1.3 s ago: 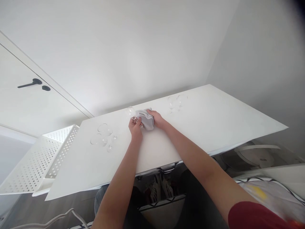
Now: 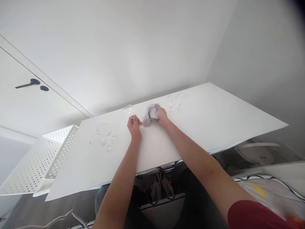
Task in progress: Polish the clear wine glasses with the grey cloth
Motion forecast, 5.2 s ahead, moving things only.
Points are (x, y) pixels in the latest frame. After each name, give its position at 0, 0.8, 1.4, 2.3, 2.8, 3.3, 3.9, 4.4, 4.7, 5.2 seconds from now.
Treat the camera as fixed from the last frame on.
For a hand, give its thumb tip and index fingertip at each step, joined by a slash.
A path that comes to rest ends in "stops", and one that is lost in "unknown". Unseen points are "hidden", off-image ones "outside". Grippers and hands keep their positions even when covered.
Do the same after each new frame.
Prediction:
grey cloth: (151, 114) (146, 113) (151, 112) (148, 110) (147, 111) (139, 116) (141, 122) stops
clear wine glass: (130, 113) (145, 115) (149, 115) (147, 116) (145, 114) (136, 112) (135, 117) stops
left hand: (136, 115)/(138, 119) (150, 120)/(149, 123) (154, 123)/(152, 126) (150, 123)/(151, 126) (148, 119)/(147, 120) (140, 118)/(138, 113) (134, 115)/(136, 112) (133, 114)/(137, 112) (129, 115)/(136, 112) (129, 115)/(135, 113)
right hand: (155, 105)/(154, 107) (148, 109)/(145, 113) (151, 103)/(151, 109) (147, 110)/(148, 110) (149, 103)/(146, 110) (137, 117)/(137, 114) (138, 125)/(140, 123) (136, 121)/(135, 122) (138, 120)/(138, 122) (139, 116)/(138, 121)

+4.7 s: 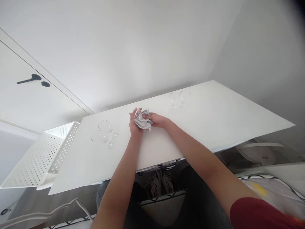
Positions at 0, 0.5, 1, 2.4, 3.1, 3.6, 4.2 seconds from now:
grey cloth: (143, 120) (143, 121) (142, 122) (143, 118) (143, 120) (151, 111) (149, 111)
left hand: (130, 112)/(137, 110) (130, 112)/(137, 110) (130, 112)/(135, 108) (133, 112)/(137, 109) (134, 112)/(134, 110) (125, 114)/(125, 109) (143, 113)/(135, 110)
right hand: (140, 117)/(140, 120) (141, 113)/(140, 118) (139, 122)/(139, 121) (140, 118)/(139, 116) (140, 117)/(141, 117) (151, 105)/(151, 106) (150, 102)/(148, 105)

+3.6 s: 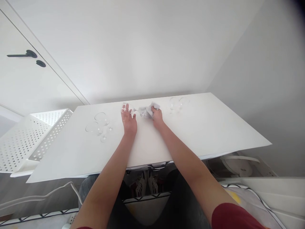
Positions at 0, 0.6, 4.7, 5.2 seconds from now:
grey cloth: (150, 111) (148, 110) (154, 108) (143, 106)
clear wine glass: (130, 110) (136, 112) (140, 113) (133, 114)
left hand: (124, 110)/(125, 105) (142, 112)/(134, 107) (141, 109)/(138, 108) (127, 111)/(130, 114)
right hand: (150, 105)/(150, 106) (150, 102)/(148, 105) (151, 103)/(152, 107) (142, 110)/(141, 101)

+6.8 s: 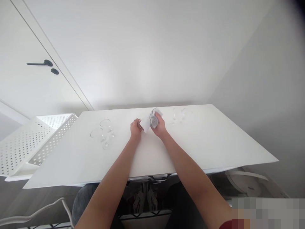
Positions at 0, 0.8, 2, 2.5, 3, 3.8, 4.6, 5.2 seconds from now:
grey cloth: (151, 120) (148, 115) (148, 127) (147, 125) (148, 123) (150, 122) (147, 122) (189, 138)
clear wine glass: (142, 125) (141, 116) (140, 122) (134, 120) (135, 120) (137, 121) (142, 122) (183, 130)
left hand: (139, 118)/(141, 122) (143, 118)/(143, 115) (148, 119)/(148, 117) (133, 115)/(135, 116) (136, 116)/(136, 117) (132, 115)/(136, 116) (138, 116)/(144, 121) (142, 117)/(144, 128)
right hand: (155, 112)/(152, 115) (147, 117)/(144, 116) (147, 117)/(144, 120) (150, 115)/(148, 118) (145, 119)/(150, 112) (150, 115)/(151, 121) (142, 126)/(143, 116) (183, 128)/(189, 121)

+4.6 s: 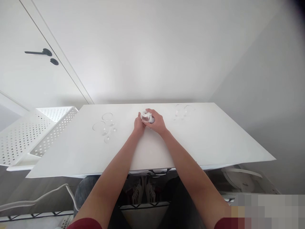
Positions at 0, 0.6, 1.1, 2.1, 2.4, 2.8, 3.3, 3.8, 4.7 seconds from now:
grey cloth: (149, 118) (191, 134) (191, 135) (193, 136) (161, 134) (153, 129) (145, 123) (147, 122) (152, 114)
clear wine glass: (145, 116) (191, 122) (192, 123) (188, 113) stops
clear wine glass: (109, 120) (109, 120) (109, 120) (109, 120) (109, 120) (109, 120) (140, 110) (136, 112) (135, 110)
left hand: (140, 111)/(146, 117) (144, 112)/(146, 123) (144, 112)/(146, 123) (144, 112)/(145, 123) (140, 112)/(142, 121) (130, 113)/(134, 121) (135, 111)/(141, 109) (135, 110)/(137, 109) (132, 107)/(138, 110)
right hand: (143, 121)/(145, 111) (185, 124)/(191, 118) (187, 123)/(194, 118) (186, 127)/(201, 120) (155, 132)/(157, 128) (117, 126)/(111, 114) (145, 111)/(147, 112) (151, 109)/(150, 110) (153, 108)/(153, 109)

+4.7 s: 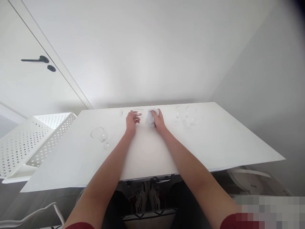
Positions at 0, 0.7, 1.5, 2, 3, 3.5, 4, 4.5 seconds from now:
grey cloth: (152, 117) (147, 113) (145, 115) (145, 116) (144, 115) (146, 116) (153, 116) (155, 110)
clear wine glass: (134, 114) (136, 114) (138, 113) (140, 113) (138, 113) (139, 115) (148, 119) (147, 113)
left hand: (131, 110)/(137, 113) (136, 110)/(137, 110) (138, 112)/(139, 108) (139, 113)/(140, 109) (139, 112)/(139, 109) (141, 113)/(140, 113) (143, 113)/(148, 117) (145, 117)/(148, 113)
right hand: (152, 110)/(152, 111) (148, 116)/(150, 115) (148, 119)/(148, 105) (147, 120)/(147, 106) (145, 121)/(144, 106) (149, 120)/(149, 106) (154, 111)/(156, 105) (162, 107)/(160, 107)

